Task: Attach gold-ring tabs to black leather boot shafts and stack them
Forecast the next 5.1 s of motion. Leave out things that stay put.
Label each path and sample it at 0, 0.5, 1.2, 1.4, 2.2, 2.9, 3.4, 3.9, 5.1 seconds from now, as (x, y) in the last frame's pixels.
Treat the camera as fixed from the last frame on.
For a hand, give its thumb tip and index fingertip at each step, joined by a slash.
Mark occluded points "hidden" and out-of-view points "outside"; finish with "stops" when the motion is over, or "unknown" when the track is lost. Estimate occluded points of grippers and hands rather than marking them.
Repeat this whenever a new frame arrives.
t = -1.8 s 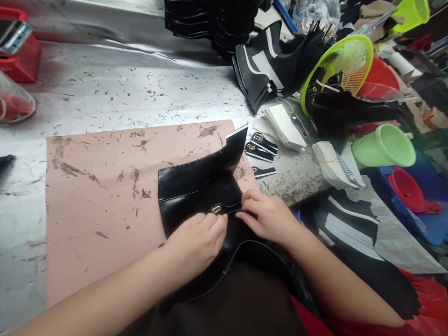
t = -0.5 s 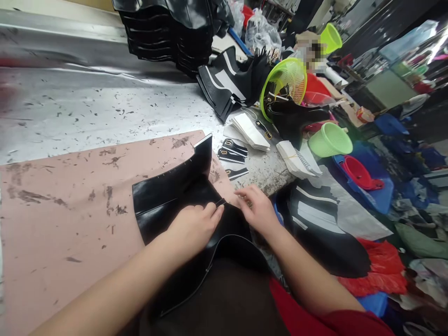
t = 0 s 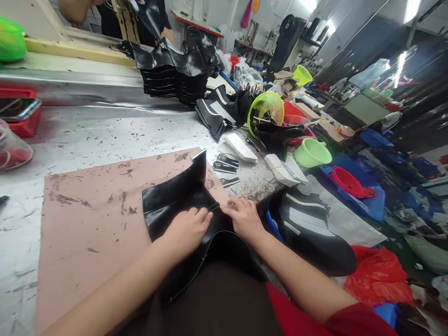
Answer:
black leather boot upper with gold ring: (189, 213) (190, 215) (160, 191) (146, 180) (175, 221) stops
white reinforcement sheet: (239, 146) (239, 146) (237, 144) (235, 144) (189, 213) (178, 212) (179, 224) (160, 228) (172, 219)
left hand: (198, 225)/(212, 213) (188, 228)/(204, 221) unknown
right hand: (232, 210)/(220, 208) (246, 152)/(246, 148) (246, 152)/(243, 149) (239, 157)/(238, 154) (210, 198)/(202, 195) (200, 200)/(198, 194) (187, 216)/(179, 212) (165, 224)/(157, 224) (217, 208)/(216, 203)

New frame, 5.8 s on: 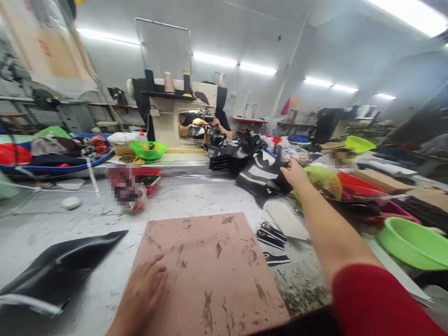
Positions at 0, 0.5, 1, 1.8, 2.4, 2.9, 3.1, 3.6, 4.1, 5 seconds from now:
black leather boot upper with gold ring: (264, 175) (271, 182) stops
white reinforcement sheet: (264, 173) (270, 180) stops
black leather boot shaft: (56, 268) (56, 268) (46, 298) (238, 267) (236, 264) (235, 262) (234, 262) (221, 261) (219, 268) (222, 261)
white tape backing strip: hidden hidden hidden (249, 324) (249, 324) (251, 318) (251, 320) (291, 297) hidden hidden
black tab with gold ring: (276, 259) (276, 259) (276, 259) (276, 259) (276, 259) (276, 259) (276, 259) (276, 259) (283, 257) (273, 304)
left hand: (164, 275)/(167, 271) (26, 296)/outside (17, 298)/(5, 301) (217, 298)/(214, 290) (211, 303)/(210, 295) (210, 303)/(209, 295) (211, 304)/(209, 295) (200, 294)/(195, 283) (194, 302)/(183, 300) (263, 306)/(262, 313)
right hand: (284, 168)/(290, 160) (282, 287)/(272, 271) (277, 310)/(266, 292) (223, 322)/(215, 325) (214, 310)/(212, 320) (214, 312)/(211, 319) (215, 312)/(213, 321) (319, 288)/(318, 285) (295, 260)/(288, 254) (267, 301)/(268, 307)

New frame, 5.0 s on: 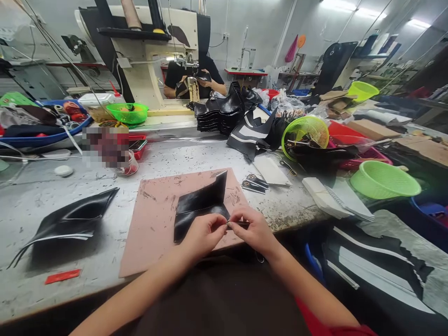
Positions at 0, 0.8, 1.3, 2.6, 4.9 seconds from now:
black tab with gold ring: (237, 224) (226, 237) (232, 222) (220, 224) (218, 222)
left hand: (228, 226)/(228, 231) (218, 226)/(217, 225) (221, 224)/(223, 225) (215, 221)/(215, 223) unknown
right hand: (231, 222)/(232, 226) (260, 246)/(262, 253) (233, 221)/(236, 219) (241, 231)/(227, 222) (305, 163)/(296, 157)

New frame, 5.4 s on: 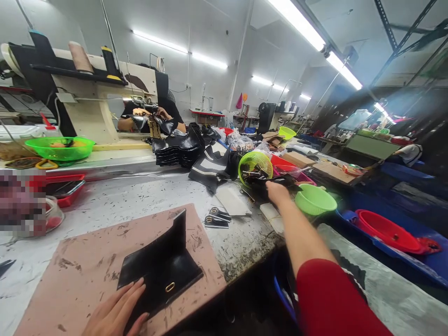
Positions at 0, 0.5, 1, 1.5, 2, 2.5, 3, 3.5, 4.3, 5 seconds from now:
black leather boot shaft: (161, 268) (161, 268) (158, 280) (160, 278) (162, 276) (159, 279) (166, 273) (167, 277) (165, 277) (165, 269)
black tab with gold ring: (176, 284) (176, 284) (176, 284) (176, 291) (175, 298) (178, 297) (179, 295) (182, 292) (187, 285) (173, 279)
curved black leather boot panel: (270, 189) (315, 311) outside outside outside outside outside outside (177, 332) (180, 334)
left hand: (144, 319)/(145, 288) outside/(136, 331) outside outside outside outside outside/(155, 329) outside (183, 309)/(195, 293) (195, 300)/(209, 279)
right hand: (266, 189)/(267, 188) (247, 247)/(247, 251) outside outside outside (170, 320)/(182, 317) (173, 309)/(182, 304) (194, 296)/(200, 295) (206, 279)/(209, 287) (217, 286)/(218, 286)

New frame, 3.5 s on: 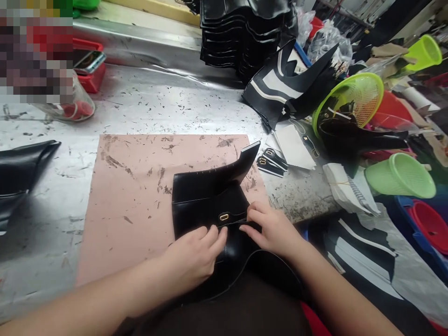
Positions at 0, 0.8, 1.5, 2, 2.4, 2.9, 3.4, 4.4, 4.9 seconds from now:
black leather boot shaft: (209, 198) (205, 196) (204, 188) (212, 184) (202, 252) (211, 252) stops
black tab with gold ring: (228, 217) (234, 213) (226, 207) (219, 203) hidden hidden hidden hidden hidden
curved black leather boot panel: (227, 264) (235, 254) (234, 253) (245, 290) (196, 191) (219, 179) stops
white reinforcement sheet: (293, 146) (293, 146) (293, 146) (293, 146) (293, 146) (293, 146) (293, 133) (219, 206) (218, 220)
left hand: (211, 259)/(213, 250) (234, 233)/(243, 222) (240, 226)/(255, 213) (192, 162)/(191, 151) (224, 323)/(218, 318) (216, 246)/(231, 217) (220, 247)/(237, 219) (199, 212)/(198, 196) (216, 228)/(226, 213)
right hand: (243, 225)/(249, 226) (258, 214)/(260, 223) (267, 224)/(269, 224) (278, 215)/(289, 218) (256, 180)/(243, 177) (294, 151)/(294, 144) (296, 150)/(294, 147) (242, 196)/(241, 189) (232, 207)/(223, 205)

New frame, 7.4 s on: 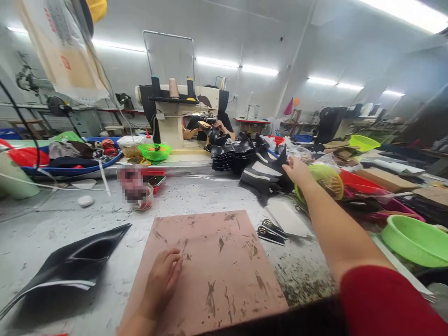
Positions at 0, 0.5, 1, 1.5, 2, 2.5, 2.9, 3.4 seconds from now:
black leather boot shaft: (70, 264) (70, 264) (69, 280) (237, 236) (235, 254) stops
right hand: (283, 169)/(286, 162) (297, 275)/(291, 267) (281, 283)/(273, 273) (270, 314)/(258, 306) (220, 305)/(213, 277) (213, 291)/(209, 295) (214, 288)/(210, 296) (221, 288)/(223, 291)

